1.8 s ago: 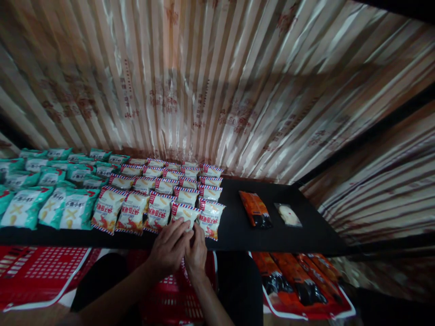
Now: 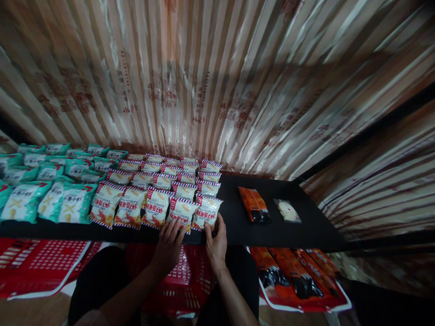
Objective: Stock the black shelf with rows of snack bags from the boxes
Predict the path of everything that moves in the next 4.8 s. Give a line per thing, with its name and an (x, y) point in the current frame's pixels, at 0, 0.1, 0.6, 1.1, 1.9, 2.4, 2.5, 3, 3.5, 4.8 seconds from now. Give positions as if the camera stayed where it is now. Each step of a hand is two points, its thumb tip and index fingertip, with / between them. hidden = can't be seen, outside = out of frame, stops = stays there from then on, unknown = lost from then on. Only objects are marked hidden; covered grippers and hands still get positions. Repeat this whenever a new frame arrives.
left hand: (179, 241)/(186, 228) (180, 242)/(186, 228) (186, 234)/(192, 222) (188, 232)/(193, 220) (187, 227)/(193, 214) (186, 228)/(191, 215) (185, 228)/(190, 215) (186, 228)/(192, 216) (181, 238)/(186, 224) (181, 253)/(188, 236)
right hand: (209, 224)/(219, 214) (211, 224)/(221, 213) (203, 183)/(199, 180) (192, 176)/(188, 176) (195, 171)/(191, 167) (227, 213)/(235, 203) (218, 221)/(230, 209) (208, 219)/(216, 208) (213, 220)/(226, 207) (217, 214)/(226, 201)

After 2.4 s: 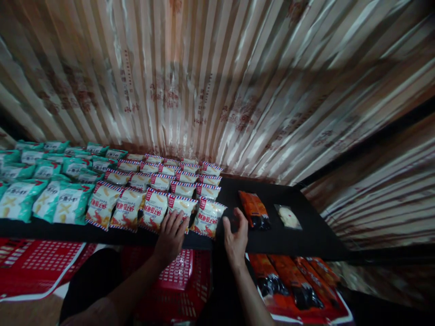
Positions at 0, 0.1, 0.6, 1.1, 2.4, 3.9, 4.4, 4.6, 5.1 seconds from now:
left hand: (184, 232)/(189, 219) (183, 232)/(189, 219) (183, 232)/(190, 220) (178, 242)/(184, 228) (178, 258)/(185, 241) (158, 240)/(161, 221) (120, 223)/(118, 205) (115, 223)/(116, 205) (73, 219)/(77, 201)
right hand: (226, 218)/(235, 208) (217, 226)/(229, 214) (207, 224)/(215, 212) (212, 225)/(225, 212) (216, 219)/(226, 205) (181, 223)/(186, 207) (150, 228)/(149, 212) (124, 228)/(121, 210) (102, 226)/(101, 208)

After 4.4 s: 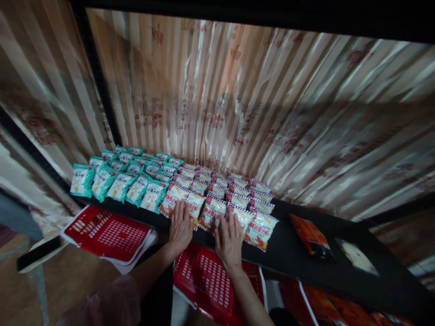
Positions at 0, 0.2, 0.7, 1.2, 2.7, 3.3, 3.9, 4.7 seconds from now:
teal and white snack bag: (82, 180) (82, 180) (82, 180) (82, 180) (81, 174) stops
left hand: (191, 219)/(190, 204) (186, 219)/(187, 204) (158, 208)/(161, 195) (145, 205)/(151, 192) (83, 186)/(91, 172) (77, 188)/(85, 174) (84, 179)/(89, 166) (102, 166)/(99, 155)
right hand: (218, 229)/(222, 214) (197, 224)/(197, 209) (177, 219)/(176, 204) (153, 215)/(152, 198) (98, 163)/(104, 158) (93, 164)/(100, 161) (95, 160)/(101, 159) (93, 152)/(97, 154)

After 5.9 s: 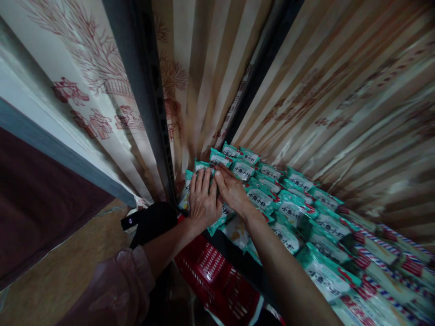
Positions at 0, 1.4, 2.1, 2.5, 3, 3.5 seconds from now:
left hand: (222, 195)/(218, 174) (215, 188)/(213, 171) (216, 186)/(214, 170) (211, 183)/(210, 170) (211, 185)/(209, 172) (216, 169)/(216, 160)
right hand: (217, 173)/(212, 167) (221, 167)/(214, 165) (224, 166)/(215, 167) (225, 166)/(214, 169) (236, 164)/(226, 168) (239, 158)/(231, 165)

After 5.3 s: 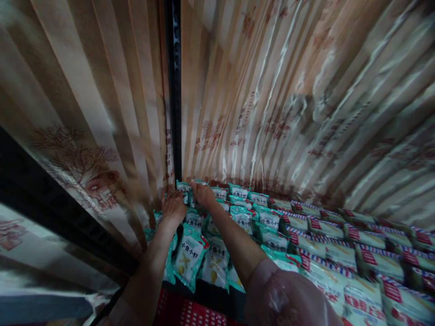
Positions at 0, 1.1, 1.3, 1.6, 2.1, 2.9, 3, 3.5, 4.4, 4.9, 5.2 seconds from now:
left hand: (178, 202)/(184, 194) (209, 222)/(207, 212) (212, 227)/(208, 215) (209, 230)/(207, 218) (207, 229)/(206, 218) (203, 282)/(212, 259) (198, 284)/(209, 260) (193, 277)/(201, 253) (196, 277)/(202, 255) (199, 275)/(199, 250) (200, 274)/(198, 249)
right hand: (190, 185)/(191, 186) (206, 186)/(203, 197) (206, 187)/(205, 195) (204, 187)/(204, 195) (207, 190)/(205, 199) (209, 212)/(204, 227) (208, 213)/(203, 227) (209, 222)/(204, 227) (199, 238)/(192, 236) (207, 230)/(201, 222) (207, 228)/(202, 219)

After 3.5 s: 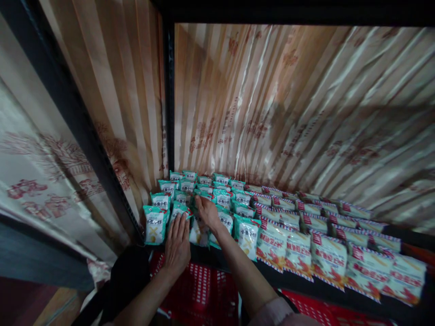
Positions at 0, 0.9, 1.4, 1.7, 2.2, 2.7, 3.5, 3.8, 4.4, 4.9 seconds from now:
left hand: (184, 237)/(191, 219) (186, 236)/(191, 222) (189, 236)/(189, 220) (190, 236)/(188, 219) (192, 233)/(191, 217) (193, 229)/(192, 214) (197, 217)/(197, 207) (200, 212)/(199, 205) stops
right hand: (196, 197)/(193, 203) (189, 210)/(183, 209) (195, 204)/(191, 200) (195, 204)/(192, 199) (193, 203)/(188, 198) (195, 199)/(190, 195) (198, 195)/(193, 193) (198, 185)/(196, 185) (196, 181)/(195, 182) (194, 184)/(191, 182)

